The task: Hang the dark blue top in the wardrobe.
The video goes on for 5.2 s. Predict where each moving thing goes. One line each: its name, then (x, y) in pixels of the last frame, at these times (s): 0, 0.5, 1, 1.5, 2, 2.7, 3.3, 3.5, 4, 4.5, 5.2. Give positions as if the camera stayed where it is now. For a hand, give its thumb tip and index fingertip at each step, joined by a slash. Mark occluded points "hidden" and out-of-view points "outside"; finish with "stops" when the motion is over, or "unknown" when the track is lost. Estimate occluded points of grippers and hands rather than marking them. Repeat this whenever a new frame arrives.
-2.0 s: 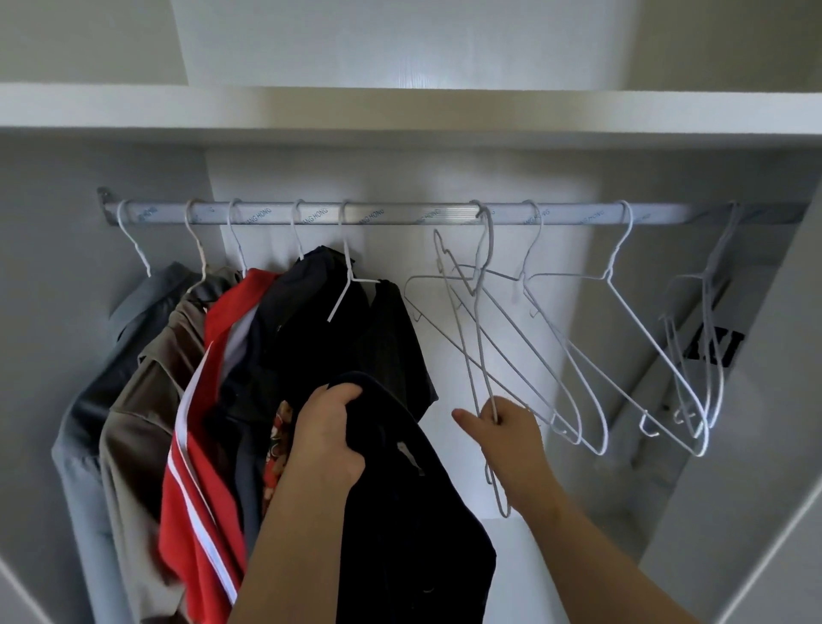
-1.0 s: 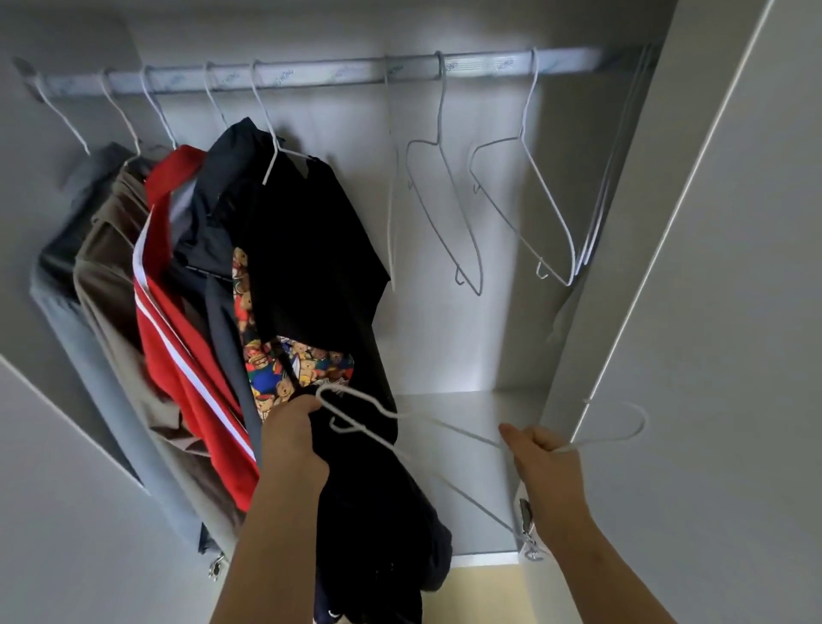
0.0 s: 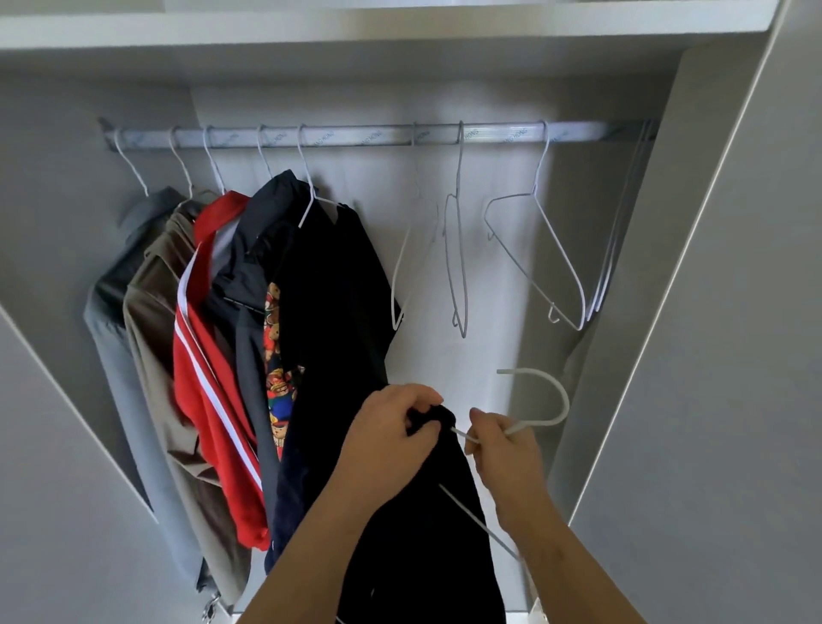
dark blue top: (417, 540) (412, 530) (387, 508) (372, 493) (371, 501) (353, 519) (344, 528) (364, 535) (405, 529) (422, 517) (412, 534)
white wire hanger: (469, 450) (474, 396) (455, 342) (467, 332) (438, 341) (359, 390) (358, 407) (395, 418) (429, 403) (449, 392) (439, 402)
left hand: (434, 421)/(449, 408) (438, 385)/(431, 365) (402, 347)/(410, 336) (410, 336)/(413, 323) (385, 336)/(388, 324) (297, 390)/(303, 382) (304, 413)/(305, 396) (358, 422)/(353, 420) (378, 401)/(382, 385) (395, 387)/(400, 373) (388, 393)/(387, 379)
right hand: (469, 414)/(469, 450) (485, 387)/(490, 383) (445, 504)/(427, 462) (433, 489)/(413, 451) (450, 514)/(449, 520) (520, 467)/(499, 455) (514, 468)/(501, 470) (479, 455)/(472, 461) (458, 416)/(479, 397) (536, 418)/(549, 402) (488, 418)/(490, 405)

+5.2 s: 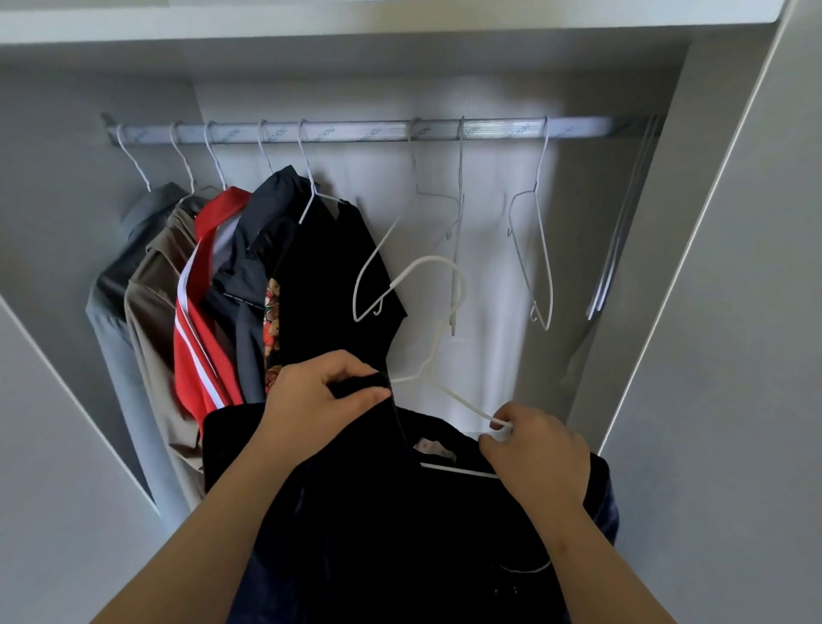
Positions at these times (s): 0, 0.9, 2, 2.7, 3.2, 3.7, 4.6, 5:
dark blue top: (405, 534) (423, 544) (419, 541) (425, 534) (445, 531) (437, 485) (348, 294) (350, 315)
white wire hanger: (434, 401) (465, 420) (463, 434) (453, 394) (480, 418) (414, 403) (347, 169) (353, 195)
left hand: (383, 392)/(381, 378) (421, 425)/(423, 410) (380, 401)/(358, 398) (379, 385)/(354, 404) (368, 384)/(369, 393) (332, 308)/(336, 306) (311, 241)/(316, 226) (307, 238)/(314, 222)
right hand: (485, 418)/(487, 405) (460, 402)/(465, 412) (473, 418)/(488, 432) (481, 397)/(501, 426) (493, 422)/(531, 458) (421, 396)/(421, 414) (342, 182)/(331, 177) (351, 207)/(337, 208)

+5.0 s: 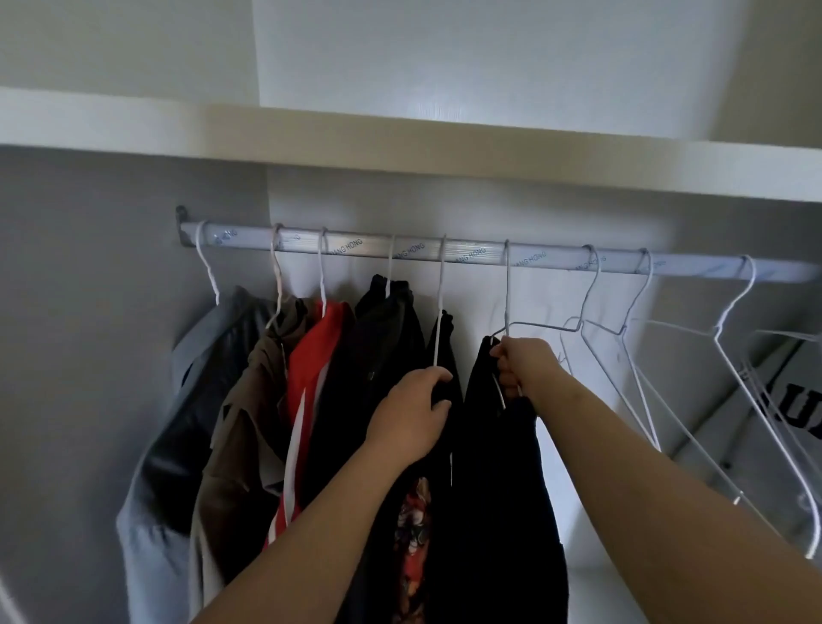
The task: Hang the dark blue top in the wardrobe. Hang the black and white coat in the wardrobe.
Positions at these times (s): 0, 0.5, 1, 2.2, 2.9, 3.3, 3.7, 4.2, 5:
dark blue top: (503, 508) (528, 564) (528, 564) hidden hidden hidden hidden hidden hidden
white wire hanger: (505, 335) (497, 353) (497, 353) hidden hidden hidden hidden hidden hidden
left hand: (448, 393)/(451, 366) (483, 410)/(481, 392) outside unknown
right hand: (501, 350)/(494, 356) (545, 400)/(537, 404) outside unknown

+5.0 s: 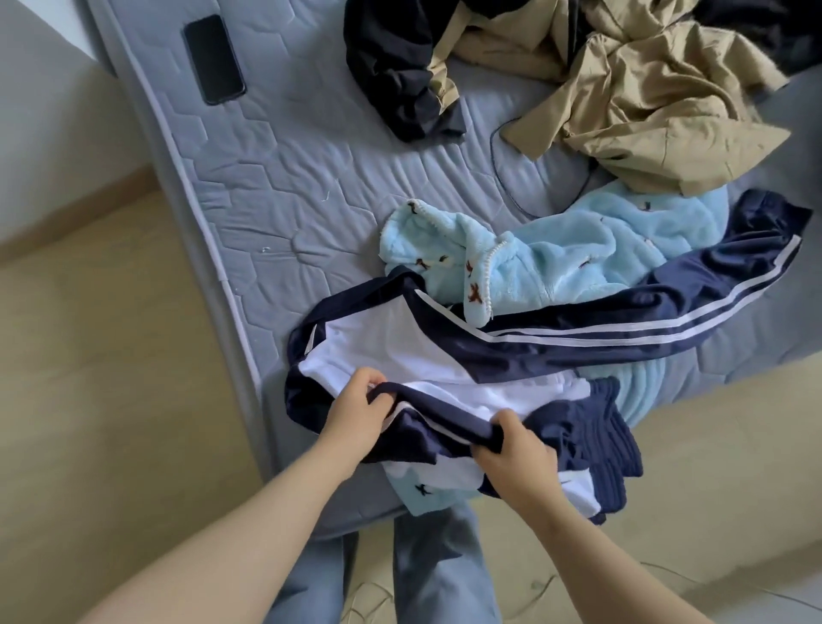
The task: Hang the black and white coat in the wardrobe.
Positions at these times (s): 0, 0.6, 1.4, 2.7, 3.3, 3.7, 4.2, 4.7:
black and white zip coat: (450, 386) (430, 376) (452, 367) (360, 380) outside hidden outside outside
left hand: (387, 381)/(390, 386) (344, 335)/(353, 363) (332, 368)/(327, 313) (233, 353)/(248, 346) unknown
right hand: (479, 439)/(490, 436) (462, 401)/(438, 400) (538, 345)/(566, 306) (345, 324)/(300, 349) unknown

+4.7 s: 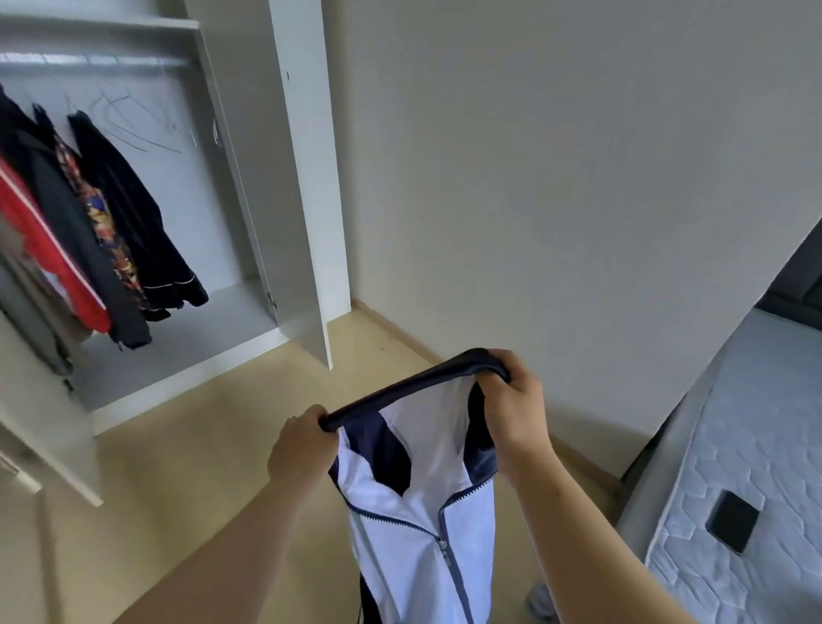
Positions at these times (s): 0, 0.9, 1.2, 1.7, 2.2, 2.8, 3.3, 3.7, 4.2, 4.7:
white wire hanger: (126, 126) (126, 126) (126, 126) (126, 126) (126, 126) (126, 126) (116, 113) (121, 129) (131, 145) (170, 157)
black and white zip coat: (417, 495) (214, 296) (214, 252) (209, 228) (146, 178) (121, 163) (122, 157) (119, 165) (131, 181) (178, 180)
left hand: (322, 424)/(329, 426) (159, 236)/(162, 224) (179, 220)/(172, 208) (143, 192)/(146, 195) (97, 127)/(98, 135) (70, 109)/(76, 112) (57, 112)/(65, 112) (65, 118)/(71, 124) (115, 138)/(120, 139) (147, 137)/(154, 135)
right hand: (481, 374)/(466, 359) (271, 223)/(264, 230) (249, 194)/(244, 196) (213, 191)/(222, 204) (164, 159)/(155, 152) (134, 127)/(135, 122) (121, 110)/(118, 110) (125, 131)/(131, 134) (154, 168)/(158, 166) (206, 179)/(218, 172)

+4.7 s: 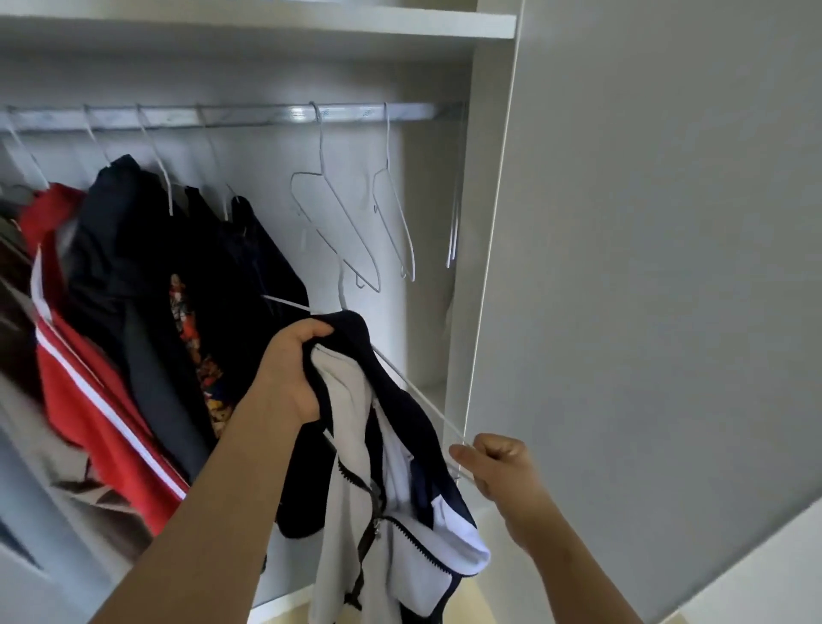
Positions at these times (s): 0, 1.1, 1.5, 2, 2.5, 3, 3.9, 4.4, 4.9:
white wire hanger: (372, 354) (432, 426) (421, 433) (419, 472) (463, 451) (508, 416) (395, 320) (243, 373) (234, 391)
black and white zip coat: (385, 482) (405, 582) (341, 543) (277, 563) (360, 581) (396, 559) (309, 524) (244, 554) (226, 577)
left hand: (335, 332)/(352, 334) (403, 408)/(424, 408) (235, 318)/(236, 322) (278, 303)/(275, 329) (443, 432)/(438, 424) (454, 393)/(416, 382) (308, 307)/(278, 308) (105, 360)/(93, 382) (100, 425)/(68, 430)
right hand: (449, 451)/(497, 468) (442, 439)/(450, 456) (474, 422)/(472, 455) (455, 441)/(472, 490) (465, 414)/(454, 392) (483, 375)/(498, 362) (382, 470)/(412, 390) (405, 460)/(403, 449) (462, 427)/(462, 408)

